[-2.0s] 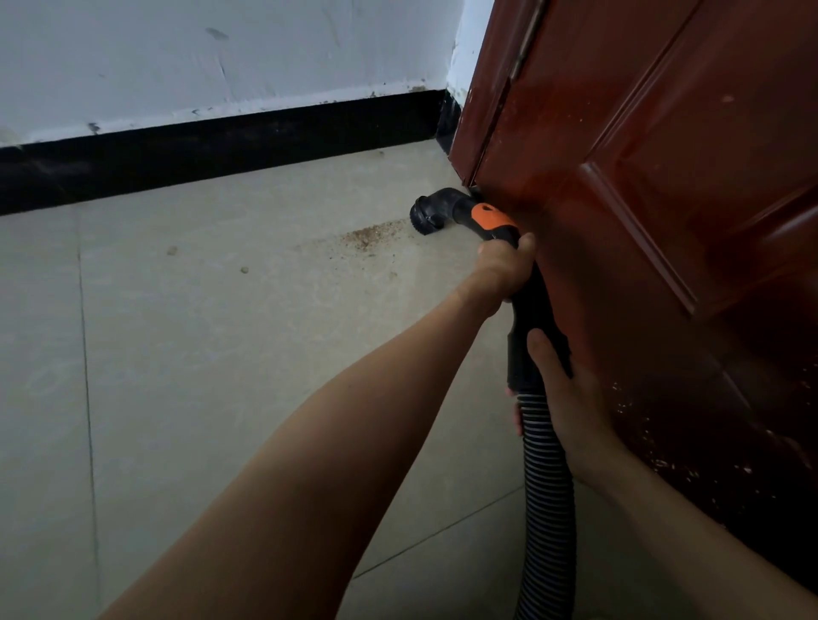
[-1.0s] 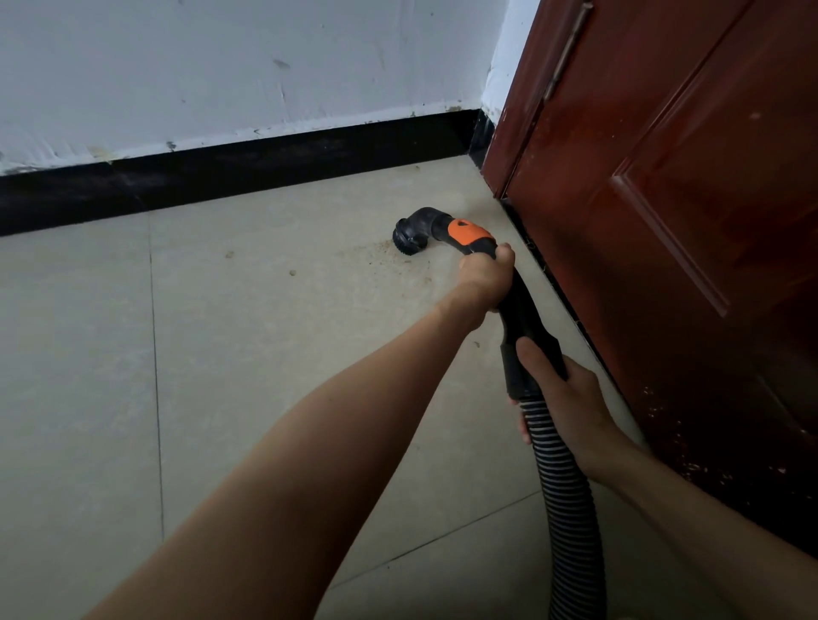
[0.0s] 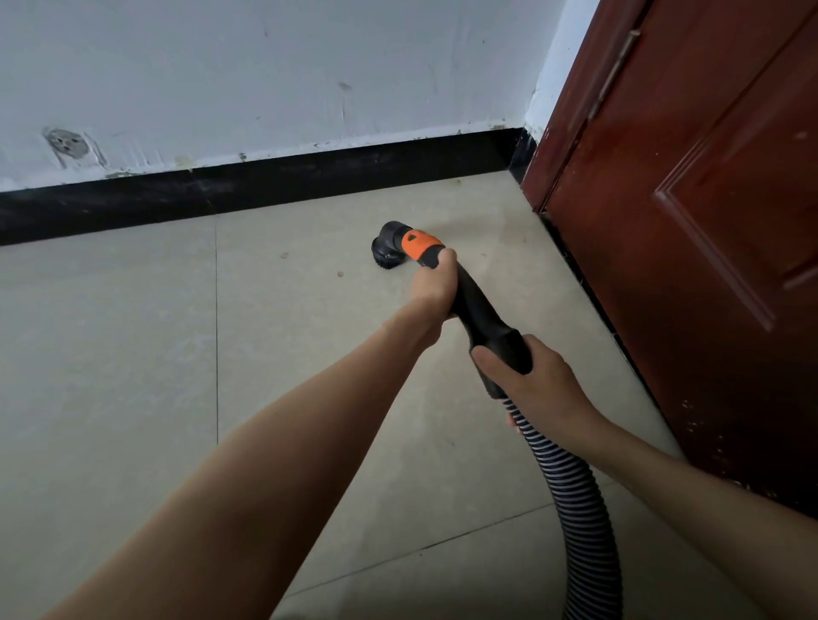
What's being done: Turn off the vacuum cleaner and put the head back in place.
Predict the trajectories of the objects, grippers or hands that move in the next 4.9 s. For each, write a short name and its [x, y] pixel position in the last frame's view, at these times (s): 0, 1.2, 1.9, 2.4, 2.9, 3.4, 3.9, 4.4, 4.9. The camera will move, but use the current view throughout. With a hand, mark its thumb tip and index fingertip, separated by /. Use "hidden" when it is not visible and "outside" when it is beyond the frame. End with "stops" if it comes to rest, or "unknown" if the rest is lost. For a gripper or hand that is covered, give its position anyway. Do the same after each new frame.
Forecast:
black vacuum hose with nozzle: [509, 384] [527, 444] [567, 443] [570, 522] [602, 541] [577, 501] [577, 458] [510, 265] hidden
left hand: [445, 256]/[455, 272] [458, 279]/[453, 308] [530, 270]/[522, 297] [550, 321]/[534, 348] [561, 336]/[551, 361] [498, 318]/[489, 334] [535, 296]/[524, 322] [440, 87]/[446, 135] unknown
right hand: [473, 349]/[491, 361] [512, 415]/[524, 435] [559, 399]/[569, 429] [557, 451]/[557, 476] [574, 431]/[581, 476] [527, 404]/[532, 451] [545, 371]/[552, 410] [459, 186]/[467, 214] unknown

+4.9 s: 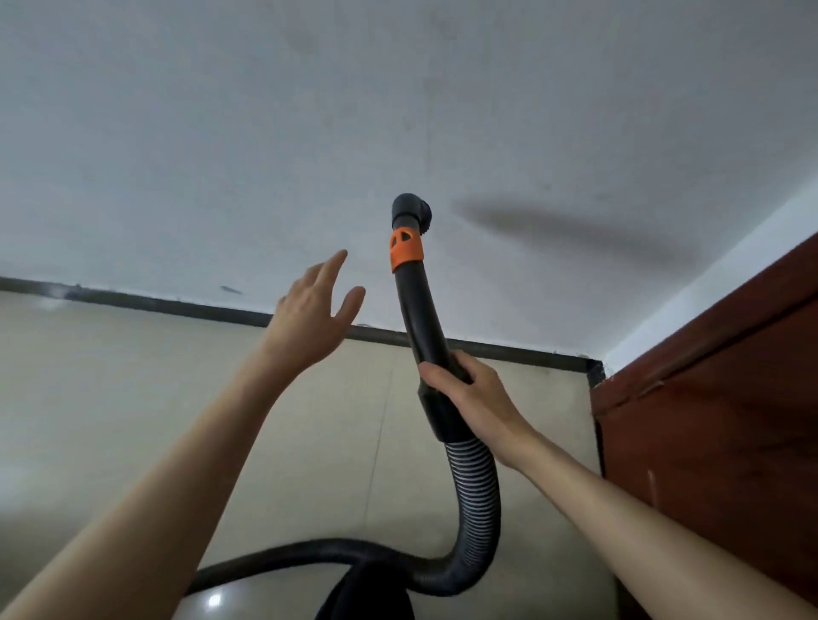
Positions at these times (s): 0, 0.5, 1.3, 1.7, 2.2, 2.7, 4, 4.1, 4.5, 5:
black vacuum hose with nozzle: [450, 428] outside hidden hidden hidden hidden outside outside outside outside

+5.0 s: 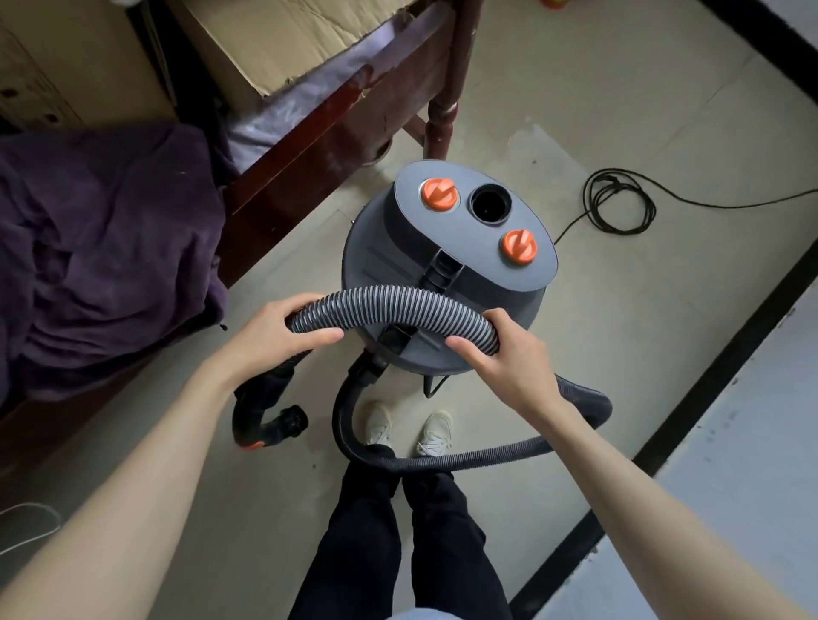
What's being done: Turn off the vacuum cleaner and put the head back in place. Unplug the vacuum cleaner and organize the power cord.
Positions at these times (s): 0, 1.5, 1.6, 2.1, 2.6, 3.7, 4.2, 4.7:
black vacuum hose with nozzle: [396, 306] [387, 356] [391, 356] [404, 371] [396, 375] [429, 402] [485, 467] [485, 467]
left hand: [343, 333]/[343, 309] [330, 361]/[323, 336] [336, 356]/[329, 328] [369, 365]/[366, 337] [377, 361]/[353, 338] [400, 422]/[406, 367] outside outside
right hand: [446, 336]/[476, 327] [403, 392]/[430, 391] [408, 397]/[431, 398] [402, 390]/[432, 429] [396, 378]/[420, 416] [472, 502]/[520, 476] outside outside

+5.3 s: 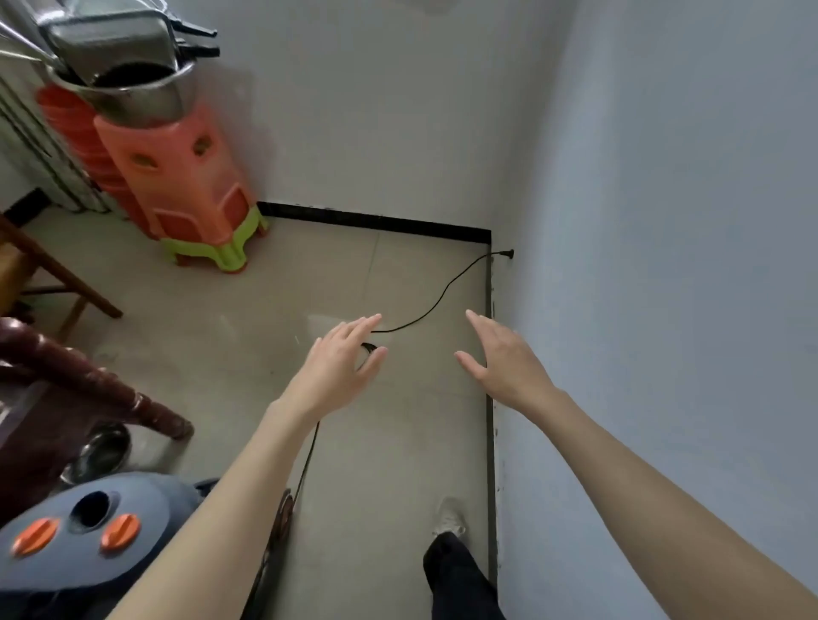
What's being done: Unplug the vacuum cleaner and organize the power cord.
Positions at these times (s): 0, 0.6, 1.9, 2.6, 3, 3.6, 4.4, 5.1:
black power cord with plug: [373, 339] [373, 339] [434, 316] [372, 329] [354, 331] [352, 362] [361, 380] [341, 339]
left hand: [381, 348]/[377, 313] [435, 225]/[431, 212] [501, 254]/[502, 258] [463, 248]/[462, 251] [400, 240]/[399, 241] [325, 328]/[328, 336] [307, 353]/[309, 350] [291, 311]/[301, 299]
right hand: [458, 348]/[469, 306] [488, 228]/[496, 210] [513, 249]/[509, 237] [499, 256]/[498, 247] [441, 263]/[443, 265] [383, 301]/[385, 304] [360, 348]/[365, 345] [328, 304]/[331, 306]

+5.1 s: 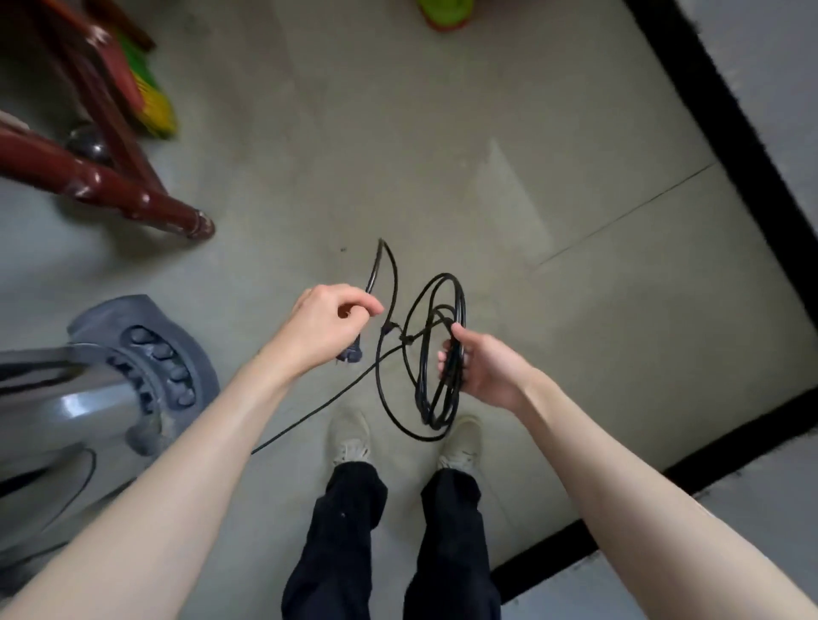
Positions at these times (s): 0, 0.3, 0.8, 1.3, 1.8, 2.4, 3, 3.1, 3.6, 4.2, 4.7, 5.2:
grey canister vacuum cleaner: [83, 415] [83, 415] [83, 415] [83, 415] [83, 415] [83, 415] outside outside outside outside outside [118, 130]
black power cord with plug: [428, 355] [355, 395] hidden hidden hidden outside outside stops
left hand: [353, 310]/[384, 316] [297, 413]/[281, 396] unknown
right hand: [447, 329]/[444, 347] [376, 305]/[358, 358] unknown

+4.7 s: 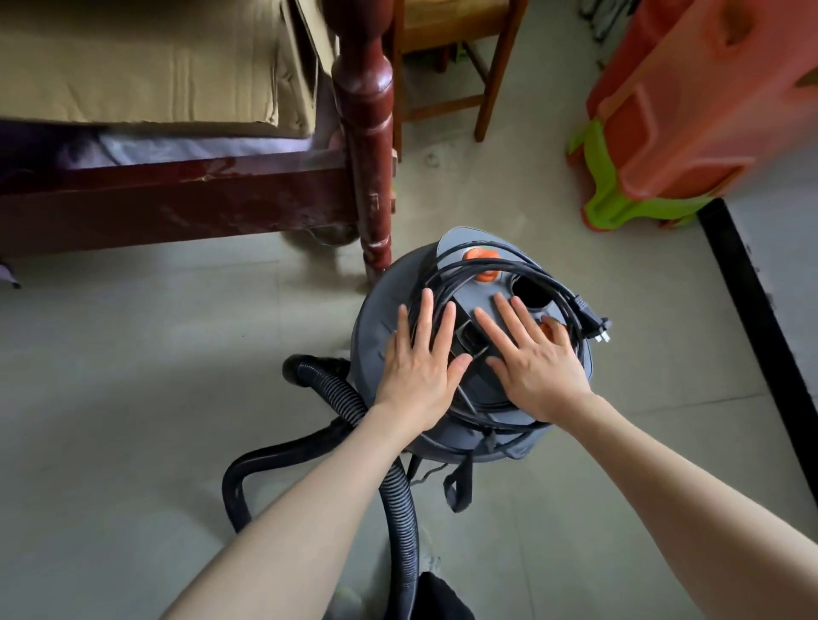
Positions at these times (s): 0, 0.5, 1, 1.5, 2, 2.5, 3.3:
grey canister vacuum cleaner: [467, 348] [547, 289] [582, 222] [568, 143] [563, 82] [553, 52] [551, 63]
left hand: [466, 355]/[444, 300] [566, 293]/[549, 245] [609, 222]/[580, 189] [601, 115]/[567, 89] [600, 54]/[564, 38] [590, 14]/outside outside
right hand: [486, 353]/[484, 305] [581, 283]/[581, 235] [624, 198]/[621, 154] [603, 104]/[599, 57] [598, 36]/outside [586, 7]/outside outside

